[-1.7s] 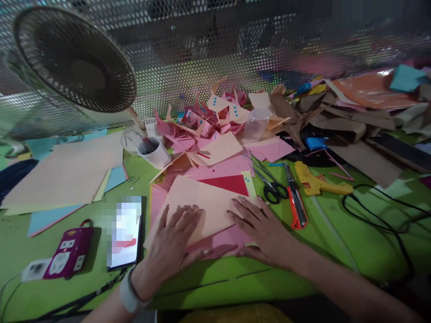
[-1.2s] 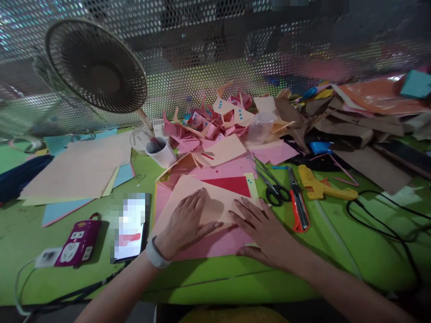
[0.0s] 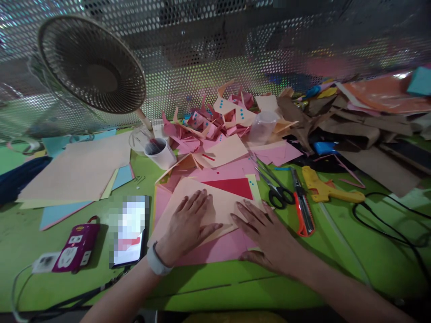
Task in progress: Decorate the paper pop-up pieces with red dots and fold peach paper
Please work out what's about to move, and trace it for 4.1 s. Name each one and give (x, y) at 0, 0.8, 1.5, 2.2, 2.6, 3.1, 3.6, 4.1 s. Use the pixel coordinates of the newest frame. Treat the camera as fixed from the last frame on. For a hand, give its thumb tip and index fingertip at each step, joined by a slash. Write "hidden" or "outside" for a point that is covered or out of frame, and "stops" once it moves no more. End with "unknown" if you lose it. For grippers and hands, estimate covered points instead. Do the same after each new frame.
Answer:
left hand: (221, 226)/(212, 197) (221, 229)/(213, 198) (223, 237)/(212, 198) (224, 237)/(213, 200) (209, 247)/(205, 207) (189, 262)/(182, 216) (241, 285)/(234, 231) (194, 310)/(193, 259)
right hand: (238, 258)/(231, 216) (238, 257)/(231, 215) (255, 242)/(254, 202) (235, 264)/(234, 218) (246, 255)/(244, 212) (246, 255)/(244, 212) unknown

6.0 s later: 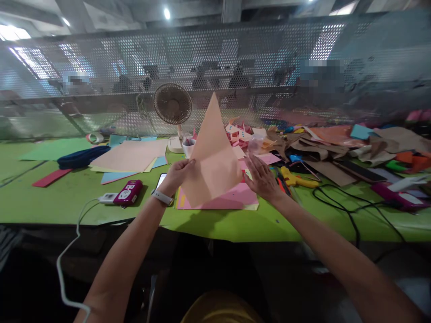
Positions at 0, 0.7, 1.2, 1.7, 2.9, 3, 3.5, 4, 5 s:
folded peach paper sheet: (211, 161) (220, 199) (219, 198) (213, 186) (216, 186) (216, 186) (218, 182) stops
left hand: (198, 160)/(197, 168) (204, 189)/(202, 181) (201, 202)/(208, 195) (180, 176)/(194, 182) (195, 189)/(189, 196) (195, 188)/(189, 196) (218, 204)/(219, 186) (223, 214)/(222, 192) (224, 214)/(222, 192)
right hand: (246, 174)/(243, 156) (243, 197)/(233, 193) (237, 202)/(230, 199) (229, 185)/(240, 192) (230, 185)/(240, 192) (230, 185)/(240, 192) (229, 185)/(239, 192) (233, 186)/(238, 190) (235, 190)/(239, 187)

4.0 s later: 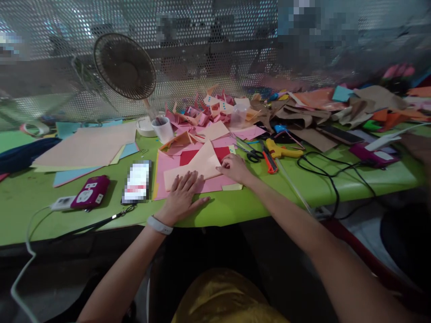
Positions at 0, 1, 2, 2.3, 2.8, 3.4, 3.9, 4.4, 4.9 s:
left hand: (207, 199)/(205, 176) (208, 200)/(205, 177) (208, 200)/(204, 178) (210, 201)/(206, 178) (206, 202)/(204, 179) (172, 196)/(169, 176) (173, 188)/(171, 171) (176, 177)/(180, 171) (177, 182)/(182, 177)
right hand: (217, 168)/(222, 171) (219, 171)/(223, 167) (210, 197)/(210, 175) (217, 189)/(216, 169) (205, 197)/(201, 177) (203, 188)/(200, 173) (209, 175)/(203, 177) (202, 176)/(200, 166) (208, 171)/(205, 171)

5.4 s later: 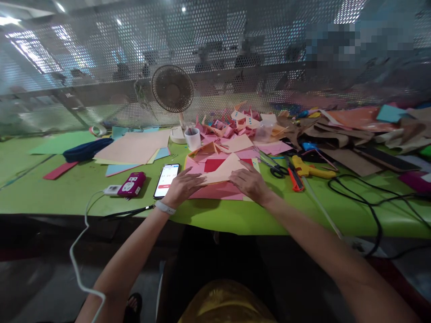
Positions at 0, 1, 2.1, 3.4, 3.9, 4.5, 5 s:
folded peach paper sheet: (222, 171) (227, 175) (222, 181) (226, 182) stops
left hand: (204, 188)/(208, 181) (202, 192)/(206, 190) (207, 181)/(204, 171) (213, 191)/(210, 174) (213, 189)/(210, 174) (210, 186)/(210, 173) (210, 185)/(209, 171)
right hand: (231, 179)/(228, 180) (230, 187)/(230, 188) (222, 181)/(226, 174) (221, 178)/(227, 175) stops

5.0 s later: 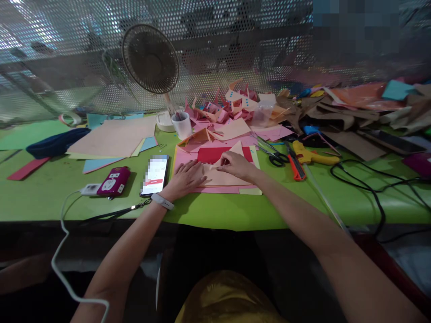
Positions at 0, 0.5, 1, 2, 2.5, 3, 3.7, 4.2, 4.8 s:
folded peach paper sheet: (222, 174) (222, 175) (222, 174) (221, 175) (223, 174) (225, 174) (229, 164) (226, 168) (224, 171)
left hand: (204, 178)/(202, 163) (206, 182)/(203, 164) (203, 178)/(202, 165) (200, 170)/(204, 159) (211, 174)/(213, 160) (214, 173)/(221, 162) (210, 177)/(215, 165) (212, 175)/(217, 164) (211, 173)/(214, 162)
right hand: (217, 169)/(222, 166) (216, 169)/(222, 166) (217, 168)/(222, 166) (217, 168)/(222, 166) (217, 168)/(221, 166) (220, 167)/(221, 165) (208, 177)/(209, 166) (215, 216)/(217, 181) (242, 213)/(242, 180)

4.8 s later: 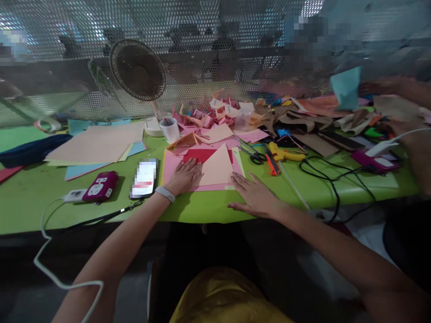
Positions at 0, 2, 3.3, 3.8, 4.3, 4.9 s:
orange utility knife: (271, 161) (271, 161) (271, 161) (273, 149) (248, 159) (254, 169)
left hand: (200, 174)/(202, 164) (180, 171)/(172, 178) (211, 191)/(213, 174) stops
right hand: (228, 207)/(227, 178) (226, 199)/(225, 176) (272, 165)/(273, 162) (273, 149)/(268, 155) (249, 158)/(253, 162) (251, 171)/(253, 163)

